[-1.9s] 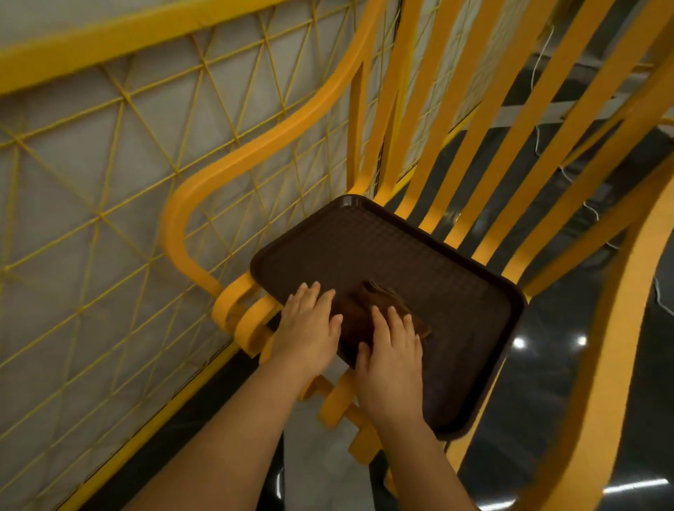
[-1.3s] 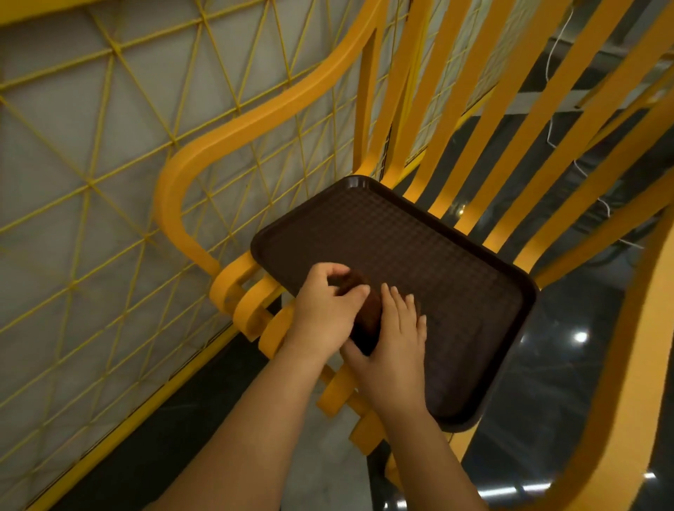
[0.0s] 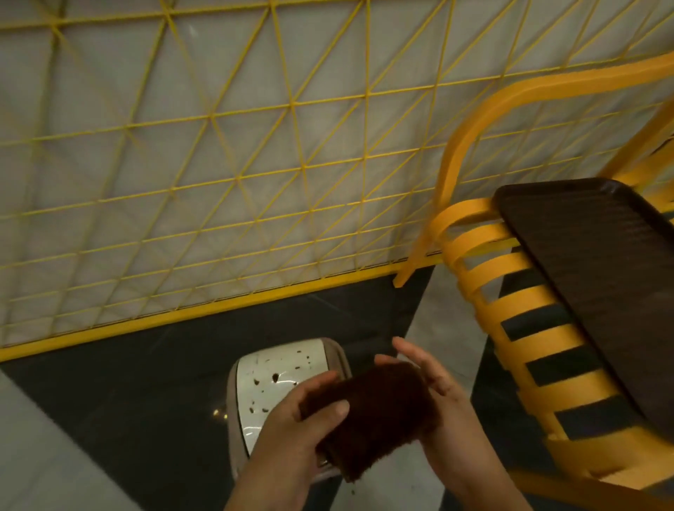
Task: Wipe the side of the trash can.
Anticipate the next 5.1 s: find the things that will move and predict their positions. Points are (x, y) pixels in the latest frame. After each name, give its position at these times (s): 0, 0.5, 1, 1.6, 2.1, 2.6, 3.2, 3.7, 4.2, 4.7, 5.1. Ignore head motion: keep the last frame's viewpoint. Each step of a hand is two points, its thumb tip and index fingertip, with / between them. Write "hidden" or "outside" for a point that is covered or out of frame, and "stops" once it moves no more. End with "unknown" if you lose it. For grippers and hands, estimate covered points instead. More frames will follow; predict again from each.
dark brown cloth: (374, 416) (333, 476) (346, 494) (346, 508) outside outside outside outside outside outside outside
beige trash can with stained white swing lid: (282, 392) (282, 392) (282, 392) (282, 392) (296, 411) (297, 407) stops
left hand: (354, 420)/(343, 380) (284, 480)/(268, 449) (233, 471)/(207, 438) (248, 492)/(228, 468) (254, 499)/(250, 483) (256, 496)/(255, 478) (253, 498)/(251, 479) (255, 496)/(252, 478) (251, 500)/(249, 482) (257, 496)/(255, 482) (257, 495)/(257, 476)
right hand: (397, 376)/(388, 349) (356, 438)/(364, 412) (365, 434)/(377, 402) (364, 440)/(363, 425) (371, 476)/(373, 455) (336, 497)/(339, 462) outside/(290, 476) outside/(294, 479) outside/(295, 490) outside/(266, 496) outside/(303, 473)

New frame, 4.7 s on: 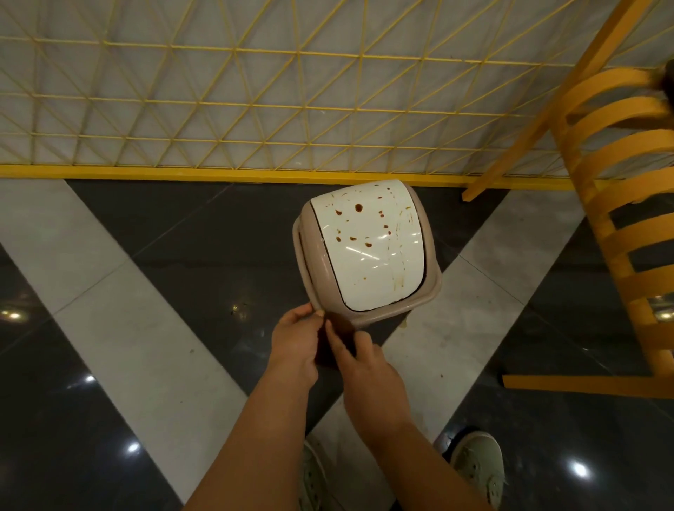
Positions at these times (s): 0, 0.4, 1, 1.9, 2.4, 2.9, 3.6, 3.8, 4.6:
dark brown cloth: (329, 339) (374, 331) (332, 349) (403, 341) (399, 319) (407, 320) (394, 323) (381, 316) (416, 317)
left hand: (321, 314)/(321, 303) (322, 313)/(321, 300) (320, 312)/(320, 300) (368, 323)/(355, 314) (370, 317)/(345, 312) (359, 315)/(331, 315) (357, 317)/(339, 313) (352, 319)/(354, 313) (319, 309)/(325, 309)
right hand: (344, 365)/(336, 310) (383, 355)/(376, 300) (350, 381)/(340, 320) (420, 321)/(421, 316) (415, 307)/(422, 314) (429, 308)/(420, 308) (413, 310)/(410, 316) (358, 318)/(384, 320) (432, 296)/(429, 297)

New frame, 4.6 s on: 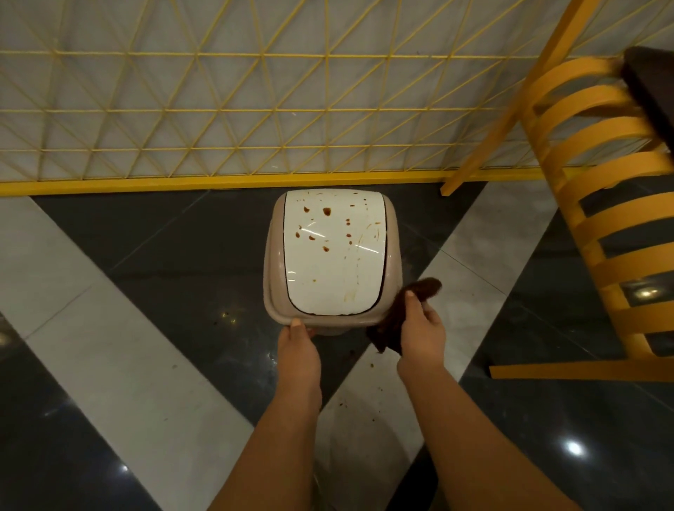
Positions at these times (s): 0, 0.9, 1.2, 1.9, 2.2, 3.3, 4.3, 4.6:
dark brown cloth: (396, 316) (392, 300) (369, 336) (398, 246) (372, 305) (370, 304) (383, 314) (355, 335)
left hand: (297, 316)/(305, 314) (338, 319)/(333, 312) (333, 319)/(329, 316) (334, 315)/(331, 311) (336, 314)/(337, 311) (337, 318)/(339, 314) (327, 331)/(317, 324) (331, 328)/(321, 320)
right hand: (410, 295)/(409, 295) (394, 282)/(400, 286) (379, 319)/(379, 323) (394, 250)/(397, 240) (369, 316)/(373, 306) (377, 305)/(377, 293) (396, 295)/(401, 298) (363, 327)/(367, 334)

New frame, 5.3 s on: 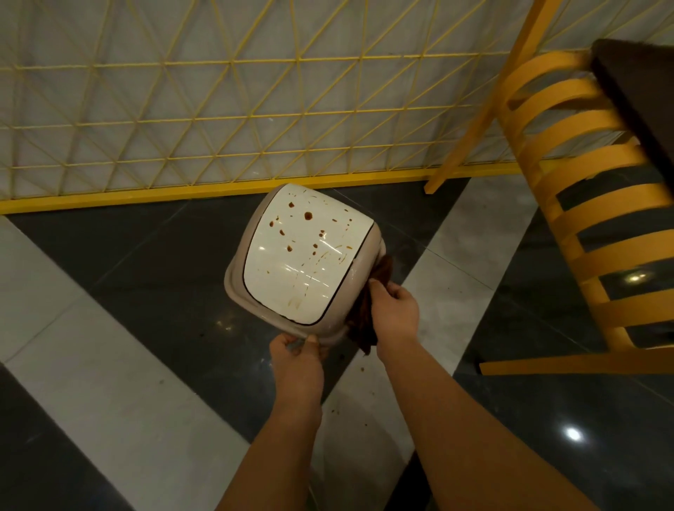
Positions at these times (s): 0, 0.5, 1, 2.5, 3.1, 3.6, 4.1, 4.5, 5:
dark brown cloth: (366, 306) (328, 339) (327, 338) (334, 326) (376, 310) (351, 325) (371, 312) (351, 353) (361, 323)
beige trash can with stained white swing lid: (306, 260) (305, 261) (305, 260) (325, 253) (320, 251) (319, 254) (304, 254) (308, 265) (301, 262)
left hand: (318, 333)/(302, 326) (301, 341)/(288, 331) (299, 339)/(284, 331) (305, 334)/(304, 332) (315, 329)/(306, 325) (300, 334)/(292, 327) (289, 332)/(272, 326) (320, 330)/(315, 325) (323, 323)/(311, 319)
right hand: (371, 282)/(370, 285) (333, 326)/(334, 330) (333, 327)/(336, 331) (329, 322)/(328, 328) (390, 294)/(383, 295) (367, 317)/(368, 314) (378, 287)/(370, 298) (364, 338)/(359, 336) (370, 306)/(373, 298)

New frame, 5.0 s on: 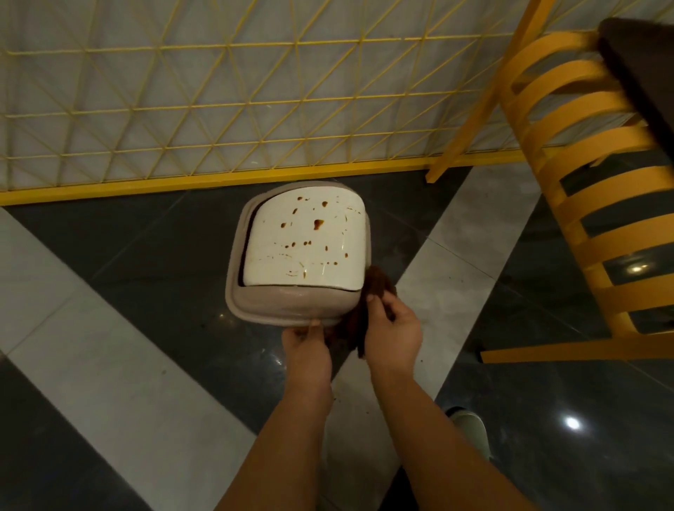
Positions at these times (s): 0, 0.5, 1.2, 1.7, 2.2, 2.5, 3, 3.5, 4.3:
dark brown cloth: (362, 311) (360, 310) (343, 329) (341, 324) (338, 351) (348, 302) (343, 312) (343, 362) (368, 294)
beige trash can with stained white swing lid: (301, 250) (299, 248) (291, 252) (291, 252) (290, 249) (294, 251) (296, 247) (284, 252) (305, 263)
left hand: (323, 310)/(312, 307) (324, 312)/(308, 304) (318, 323)/(309, 317) (320, 324)/(313, 319) (322, 320)/(313, 316) (326, 319)/(318, 312) (319, 326)/(313, 318) (281, 320)/(263, 316) (297, 328)/(283, 320)
right hand: (371, 293)/(374, 286) (370, 292)/(371, 287) (350, 321)/(348, 318) (345, 320)/(351, 320) (343, 349)/(338, 353) (356, 297)/(359, 282) (350, 309)/(348, 299) (348, 342)/(346, 332) (379, 274)/(390, 272)

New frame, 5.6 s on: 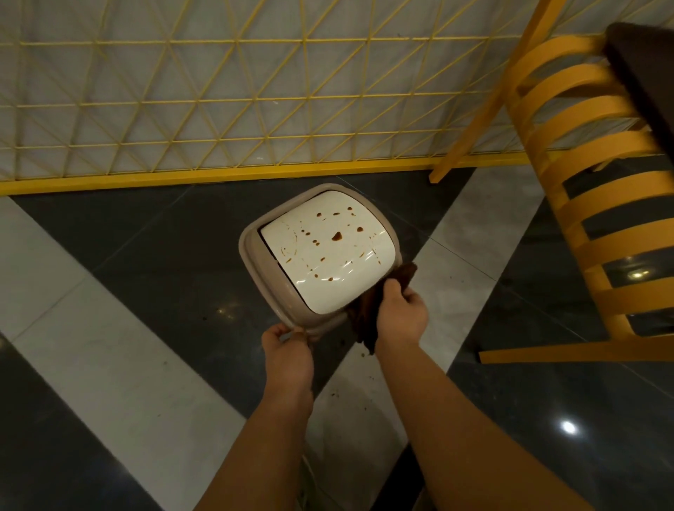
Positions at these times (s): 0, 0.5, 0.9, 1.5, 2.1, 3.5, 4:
dark brown cloth: (374, 306) (373, 305) (351, 333) (385, 305) (341, 336) (343, 354) (350, 312)
beige trash can with stained white swing lid: (321, 257) (322, 256) (324, 258) (316, 255) (289, 256) (274, 268) (290, 270)
left hand: (304, 330)/(293, 319) (303, 327)/(291, 317) (306, 324)/(293, 317) (295, 320)/(276, 315) (323, 319)/(318, 314) (308, 334)/(300, 325) (321, 328)/(310, 319)
right hand: (389, 283)/(391, 283) (387, 280)/(385, 283) (360, 314)/(356, 315) (397, 277)/(390, 283) (348, 326)/(348, 313) (363, 332)/(353, 329) (356, 303)/(362, 285)

